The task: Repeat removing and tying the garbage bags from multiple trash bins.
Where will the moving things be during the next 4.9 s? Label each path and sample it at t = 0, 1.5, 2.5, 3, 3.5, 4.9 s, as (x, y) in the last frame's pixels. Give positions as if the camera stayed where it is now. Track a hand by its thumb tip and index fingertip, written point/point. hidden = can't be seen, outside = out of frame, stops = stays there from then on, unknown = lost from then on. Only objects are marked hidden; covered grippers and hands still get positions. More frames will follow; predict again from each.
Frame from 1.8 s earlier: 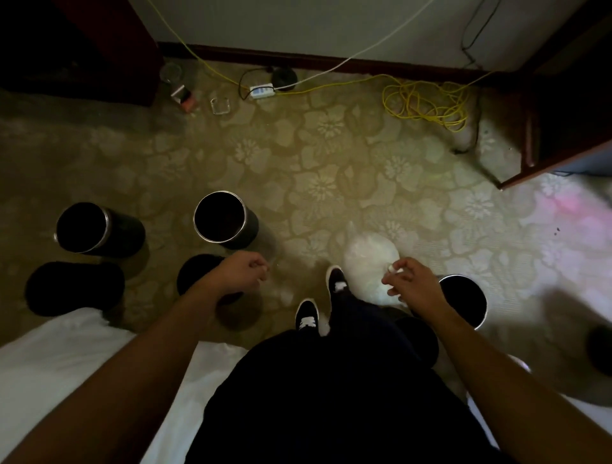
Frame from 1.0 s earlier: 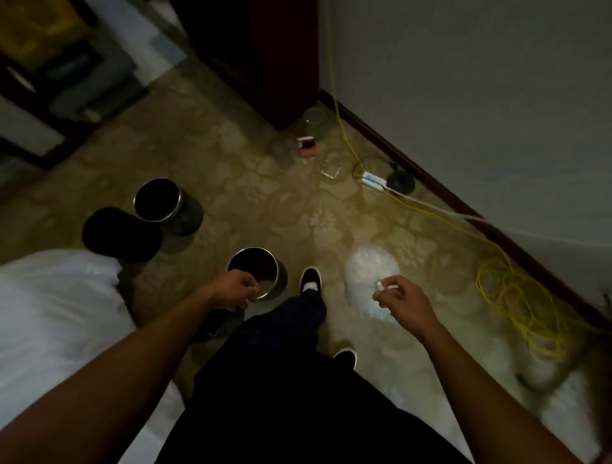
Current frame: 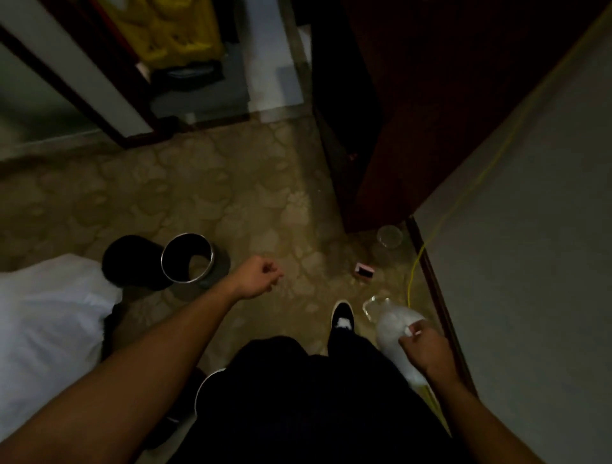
knotted white garbage bag: (400, 340) (218, 38) outside outside outside hidden
left hand: (279, 272)/(277, 279) (136, 58)/(135, 63) (114, 16)/(114, 21) (111, 43)/(114, 47) (133, 67)/(138, 64) (224, 341)/(222, 335)
right hand: (400, 337)/(404, 333) (234, 55)/(234, 53) outside outside outside (156, 241)/(154, 231)

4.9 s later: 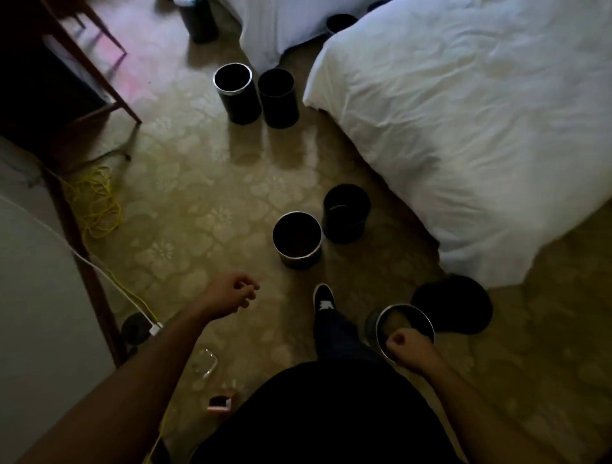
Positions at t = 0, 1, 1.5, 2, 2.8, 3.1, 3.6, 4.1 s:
left hand: (249, 288)/(255, 291) (93, 159)/(97, 160) (108, 52)/(113, 55) (86, 40)/(91, 42) outside outside outside outside
right hand: (392, 346)/(398, 358) (205, 131)/(204, 131) (217, 74)/(217, 77) outside outside outside outside outside

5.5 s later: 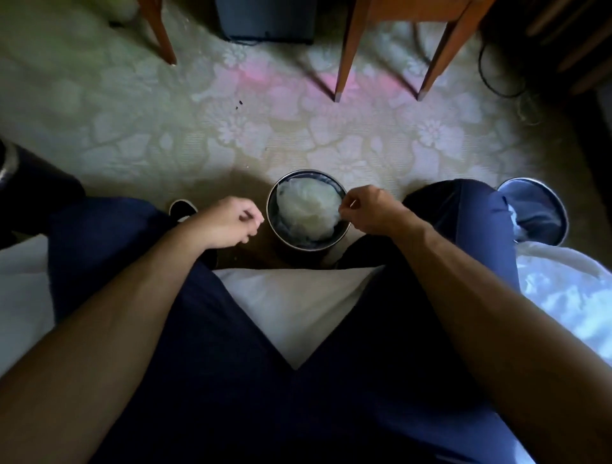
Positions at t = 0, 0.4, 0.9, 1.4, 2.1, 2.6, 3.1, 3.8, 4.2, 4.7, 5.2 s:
black bin outer shell with silver rim: (307, 214) (307, 214) (307, 214) (308, 216) (314, 199) (324, 165) (309, 40) (296, 99) (297, 98) (298, 105) (298, 105)
left hand: (254, 222)/(260, 224) (245, 217)/(253, 220) (266, 192)/(265, 189) (273, 210)/(276, 185) (271, 199)/(273, 170) (259, 161)/(269, 120) (241, 59)/(239, 4) (262, 122)/(257, 97) (266, 123)/(257, 103) (273, 176)/(271, 176) (263, 194)/(269, 188)
right hand: (346, 211)/(345, 213) (353, 202)/(351, 206) (349, 182)/(354, 188) (344, 204)/(333, 192) (351, 191)/(340, 179) (376, 145)/(370, 134) (366, 48)/(371, 17) (327, 119)/(324, 98) (324, 124)/(324, 110) (336, 179)/(340, 191) (344, 190)/(348, 190)

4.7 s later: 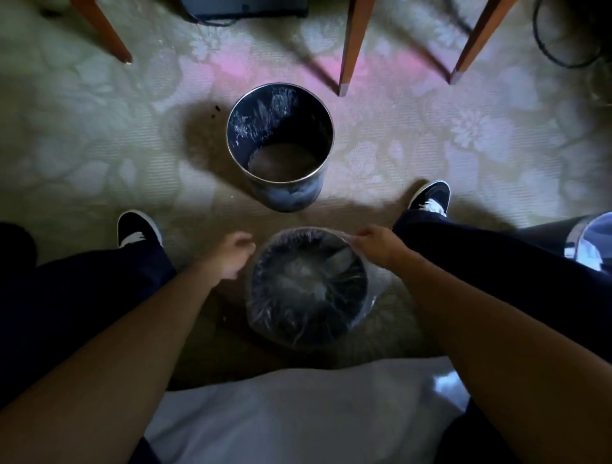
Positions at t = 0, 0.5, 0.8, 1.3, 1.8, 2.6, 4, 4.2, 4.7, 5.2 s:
translucent bin liner with white trash: (311, 285) (302, 290) (312, 327) (315, 371) (279, 431) hidden hidden hidden hidden outside
left hand: (255, 242)/(255, 236) (239, 287)/(248, 271) (235, 318)/(256, 304) (70, 267)/(101, 236) outside unknown
right hand: (345, 237)/(352, 249) (359, 266)/(364, 264) (378, 291)/(372, 294) (510, 261)/(491, 248) outside unknown

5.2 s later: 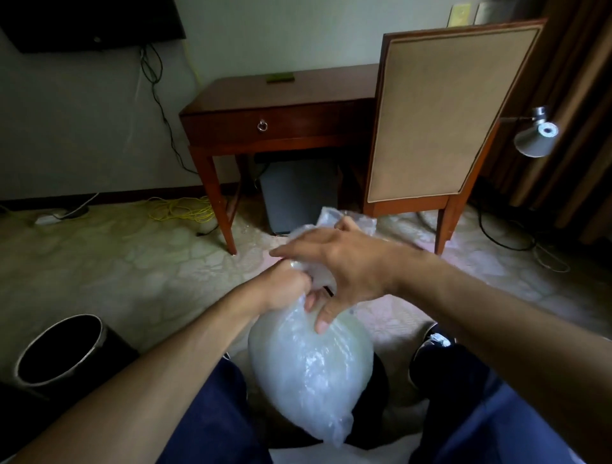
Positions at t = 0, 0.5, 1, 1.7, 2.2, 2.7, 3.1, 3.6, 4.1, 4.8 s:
translucent bin liner with white trash: (311, 359) (260, 335) (332, 372) (311, 344) (329, 370) (317, 341) (313, 349) (293, 363) (327, 375) (344, 366)
left hand: (315, 292)/(318, 297) (296, 306)/(290, 296) (345, 302)/(339, 316) (318, 289)/(304, 279) (334, 326)/(295, 333) (306, 291)/(296, 295) (324, 303)/(287, 317) (334, 300)/(311, 292) (322, 312)/(346, 296) (329, 313)/(346, 302)
right hand: (312, 326)/(274, 251) (337, 312)/(355, 310) (341, 255)/(303, 257) (332, 280)/(330, 291) (334, 276)/(346, 261) (333, 263)/(354, 283) (348, 251)/(340, 255) (337, 269)/(346, 247) (363, 265)/(383, 287) (345, 238)/(359, 262)

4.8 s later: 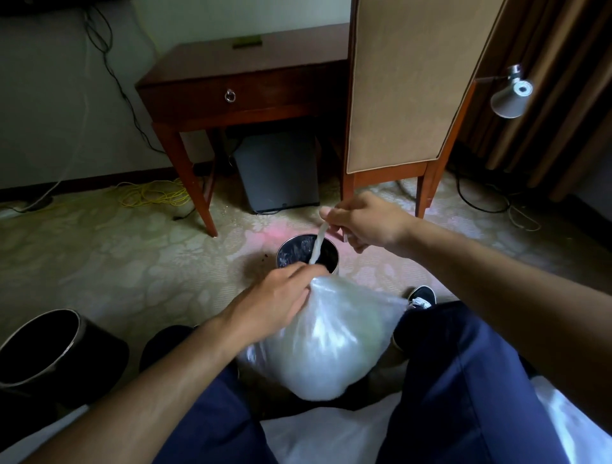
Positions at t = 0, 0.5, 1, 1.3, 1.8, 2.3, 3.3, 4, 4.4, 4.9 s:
translucent bin liner with white trash: (325, 337) (326, 328) (295, 325) (307, 343) (300, 323) (295, 313) (308, 328) (300, 327) (306, 318) (303, 352)
left hand: (308, 287)/(324, 274) (306, 287)/(316, 273) (285, 247)/(280, 250) (289, 304)/(288, 297) (322, 291)/(319, 296) (285, 267)/(297, 269) (303, 284)/(313, 281) (293, 285)/(314, 272) (292, 289)/(300, 288) (288, 316)/(294, 301)
right hand: (319, 209)/(335, 232) (313, 228)/(329, 247) (302, 229)/(299, 247) (299, 284)/(305, 296) (314, 272)/(320, 291) (293, 259)/(302, 282) (314, 290)/(318, 301) (313, 268)/(303, 282) (301, 286)/(299, 295) (294, 302)/(292, 313)

